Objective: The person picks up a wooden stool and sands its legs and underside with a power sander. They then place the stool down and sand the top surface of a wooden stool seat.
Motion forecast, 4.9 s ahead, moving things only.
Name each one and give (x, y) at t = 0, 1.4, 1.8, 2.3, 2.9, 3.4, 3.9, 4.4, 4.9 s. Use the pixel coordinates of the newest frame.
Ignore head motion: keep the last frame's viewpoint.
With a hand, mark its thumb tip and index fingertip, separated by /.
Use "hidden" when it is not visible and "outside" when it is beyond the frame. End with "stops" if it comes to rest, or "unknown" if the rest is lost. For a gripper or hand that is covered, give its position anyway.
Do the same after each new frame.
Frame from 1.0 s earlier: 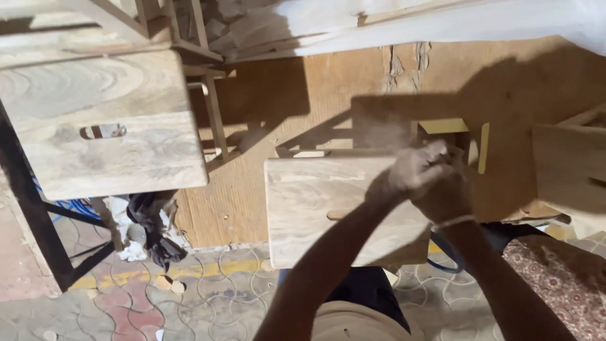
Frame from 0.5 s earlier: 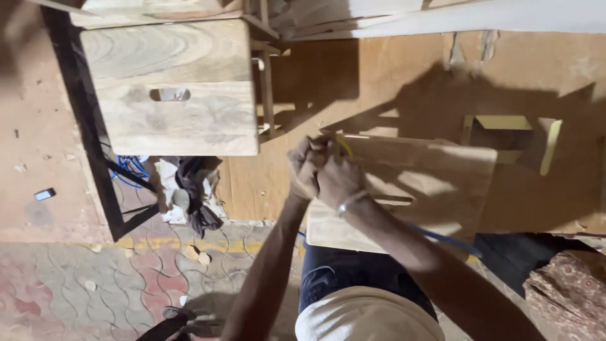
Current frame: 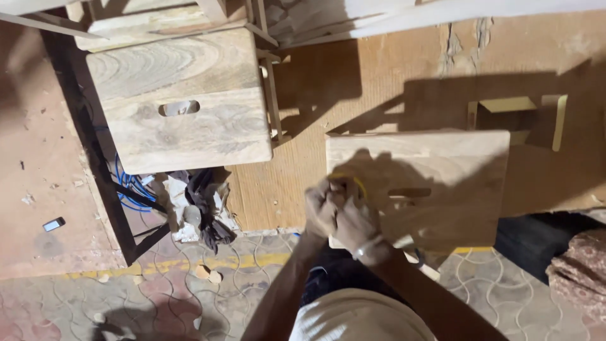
yellow and orange power sander: (345, 194) (489, 235) (373, 273) (444, 249) (508, 262) (484, 206) (530, 181) (524, 204) (508, 150)
wooden stool with slotted seat: (412, 191) (434, 215) (437, 213) (432, 205) (434, 208) (437, 206) (448, 197) (450, 190) (439, 196)
left hand: (350, 201)/(341, 199) (373, 202)/(371, 185) (422, 172)/(409, 136) (413, 165)/(399, 130) (408, 172)/(393, 136) (407, 168)/(389, 135) (412, 168)/(397, 135) (407, 171)/(392, 136) (414, 245)/(434, 217)
right hand: (332, 211)/(338, 199) (467, 243)/(503, 229) (360, 280)/(366, 280) (442, 266)/(461, 258) (491, 267)/(524, 260) (473, 223)/(505, 201) (520, 190)/(546, 172) (520, 215)/(530, 191) (496, 166)/(525, 136)

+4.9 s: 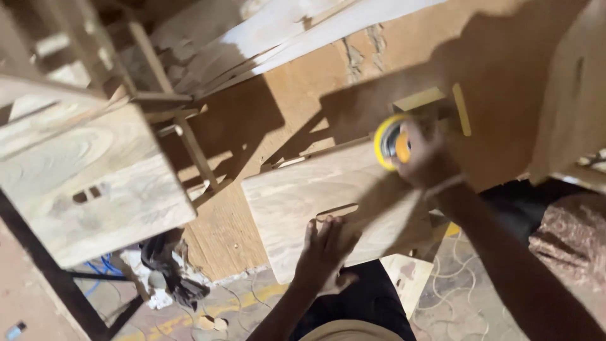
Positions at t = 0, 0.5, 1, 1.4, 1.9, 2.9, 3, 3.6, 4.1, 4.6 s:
yellow and orange power sander: (395, 144) (252, 174) (377, 140) (288, 168) (297, 169) (257, 209) (274, 264) (438, 214) (383, 171) (458, 231)
wooden stool with slotted seat: (337, 209) (335, 210) (337, 212) (338, 210) (328, 218) (353, 194) (353, 194) (340, 208) (343, 200) (345, 199)
left hand: (346, 257)/(351, 226) (341, 254)/(350, 227) (342, 257)/(352, 230) (344, 249)/(352, 230) (331, 286)/(322, 267) (305, 256)/(296, 237) (286, 247)/(286, 240) (317, 224)/(295, 193) (301, 179)/(279, 154) (306, 180)/(283, 156)
right hand: (391, 161)/(404, 127) (251, 188)/(240, 156) (371, 153)/(376, 113) (280, 174)/(283, 144) (299, 184)/(299, 156) (245, 221)/(231, 205) (258, 278)/(253, 264) (416, 226)/(445, 198) (379, 180)/(389, 143) (461, 223)/(450, 211)

